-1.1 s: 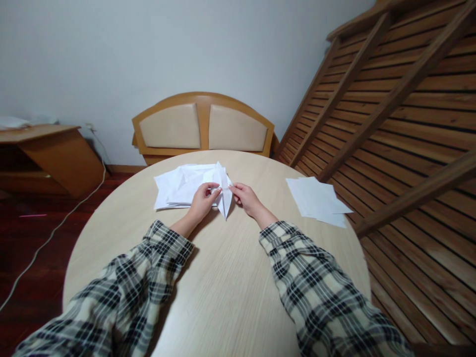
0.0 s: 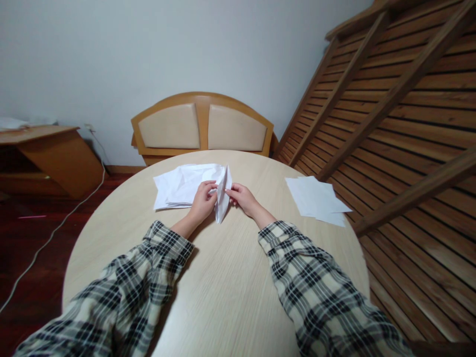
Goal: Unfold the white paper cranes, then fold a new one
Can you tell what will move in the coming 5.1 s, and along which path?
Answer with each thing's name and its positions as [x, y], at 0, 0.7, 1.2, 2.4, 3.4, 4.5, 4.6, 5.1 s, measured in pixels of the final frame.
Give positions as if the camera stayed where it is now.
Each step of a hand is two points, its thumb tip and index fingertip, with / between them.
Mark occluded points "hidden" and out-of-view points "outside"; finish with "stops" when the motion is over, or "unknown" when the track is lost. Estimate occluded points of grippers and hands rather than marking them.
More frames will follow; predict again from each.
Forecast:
left hand: [217, 191]/[220, 189] [222, 192]/[220, 199] [218, 189]/[221, 193] [218, 193]/[219, 188] [218, 191]/[218, 186] [220, 192]/[216, 189] [219, 192]/[217, 188] [214, 190]/[209, 181]

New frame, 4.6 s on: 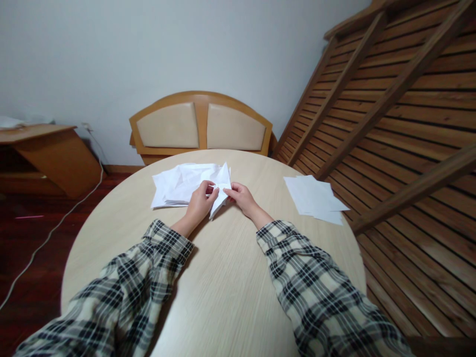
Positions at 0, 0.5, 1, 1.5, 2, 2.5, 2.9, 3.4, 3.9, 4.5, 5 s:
left hand: [218, 191]/[216, 187] [212, 189]/[207, 180] [214, 190]/[214, 180] [216, 192]/[216, 182] [217, 192]/[217, 187] [221, 199]/[220, 182] [219, 196]/[218, 184] [220, 192]/[218, 185] [220, 192]/[217, 184] [216, 186]/[212, 189] [216, 185]/[214, 186]
right hand: [223, 190]/[226, 193] [225, 187]/[228, 190] [225, 189]/[225, 180] [228, 190]/[224, 186] [229, 191]/[225, 189] [227, 191]/[223, 187] [224, 193]/[221, 183] [228, 188]/[223, 185] [223, 190]/[223, 186] [220, 190]/[221, 191] [227, 180]/[228, 192]

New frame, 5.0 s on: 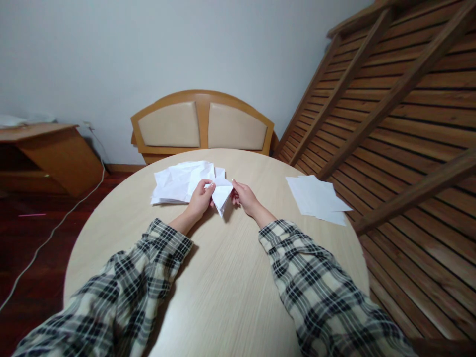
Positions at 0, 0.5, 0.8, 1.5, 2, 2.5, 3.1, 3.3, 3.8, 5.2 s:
white origami crane paper: [221, 194] [217, 193] [216, 193] [214, 194] [212, 192] [216, 194] [222, 184] [226, 182] [228, 180] [235, 186]
left hand: [218, 184]/[215, 186] [214, 185]/[214, 186] [214, 185]/[215, 185] [219, 189]/[218, 188] [216, 186]/[214, 186] [215, 186]/[214, 184] [214, 180]/[216, 176] [222, 187]/[217, 174] [228, 196]/[222, 179] [209, 184]/[210, 184]
right hand: [229, 179]/[230, 192] [229, 180]/[226, 192] [225, 185]/[224, 192] [219, 192]/[222, 182] [217, 188]/[214, 186] [224, 193]/[220, 193] [229, 182]/[233, 191] [233, 180]/[238, 190] [236, 179]/[239, 189] [250, 176]/[248, 178]

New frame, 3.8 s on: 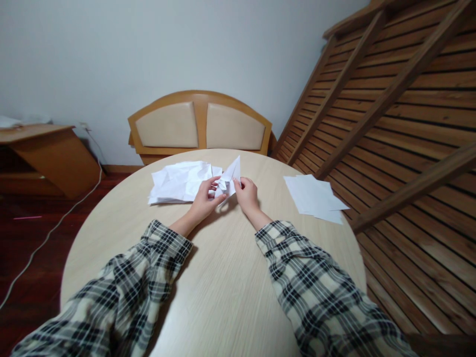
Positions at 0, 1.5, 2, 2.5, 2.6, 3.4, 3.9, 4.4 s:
white origami crane paper: [227, 180] [234, 187] [243, 185] [245, 195] [246, 195] [214, 174] [223, 181] [233, 180]
left hand: [227, 196]/[221, 179] [207, 184]/[208, 184] [215, 190]/[212, 189] [223, 200]/[221, 192] [226, 201]/[225, 190] [204, 190]/[201, 170] [207, 191]/[208, 174] [210, 188]/[212, 188]
right hand: [234, 179]/[237, 189] [249, 176]/[246, 178] [255, 178]/[264, 185] unknown

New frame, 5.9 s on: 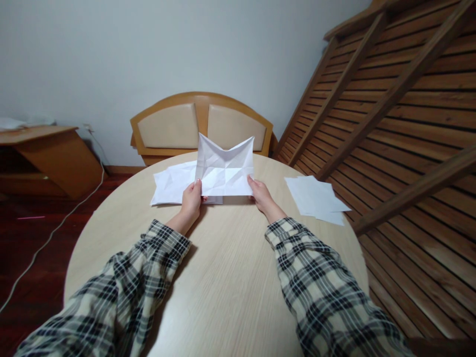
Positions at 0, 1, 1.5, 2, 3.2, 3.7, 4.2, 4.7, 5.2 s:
white origami crane paper: [225, 171] [233, 184] [234, 179] [229, 186] [236, 197] [225, 183] [231, 183] [231, 175] [235, 176]
left hand: [202, 177]/[202, 187] [218, 182]/[209, 201] [206, 186]/[197, 174] [205, 182]/[206, 190] [209, 183]/[205, 195] [196, 179]/[196, 191] [202, 180]/[203, 188] [204, 184]/[206, 178] [207, 183]/[207, 182]
right hand: [246, 174]/[245, 185] [248, 182]/[247, 178] [256, 179]/[256, 177] unknown

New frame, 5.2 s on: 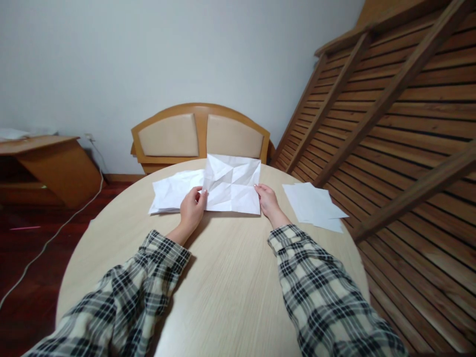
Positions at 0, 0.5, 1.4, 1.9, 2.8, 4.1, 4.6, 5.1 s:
white origami crane paper: [233, 184] [227, 184] [228, 183] [228, 184] [218, 179] [197, 186] [194, 183] [194, 183]
stack of smooth white paper sheets: [315, 205] [320, 206] [345, 222] [350, 227] hidden hidden hidden hidden
left hand: [205, 192]/[205, 191] [202, 191]/[204, 193] [202, 191]/[204, 193] [203, 191]/[204, 193] [194, 188]/[197, 191] [203, 209]/[204, 198] [198, 202]/[199, 194] [199, 205]/[201, 199]
right hand: [252, 185]/[254, 188] [282, 196]/[277, 194] [323, 202]/[317, 196] [325, 193]/[321, 191] unknown

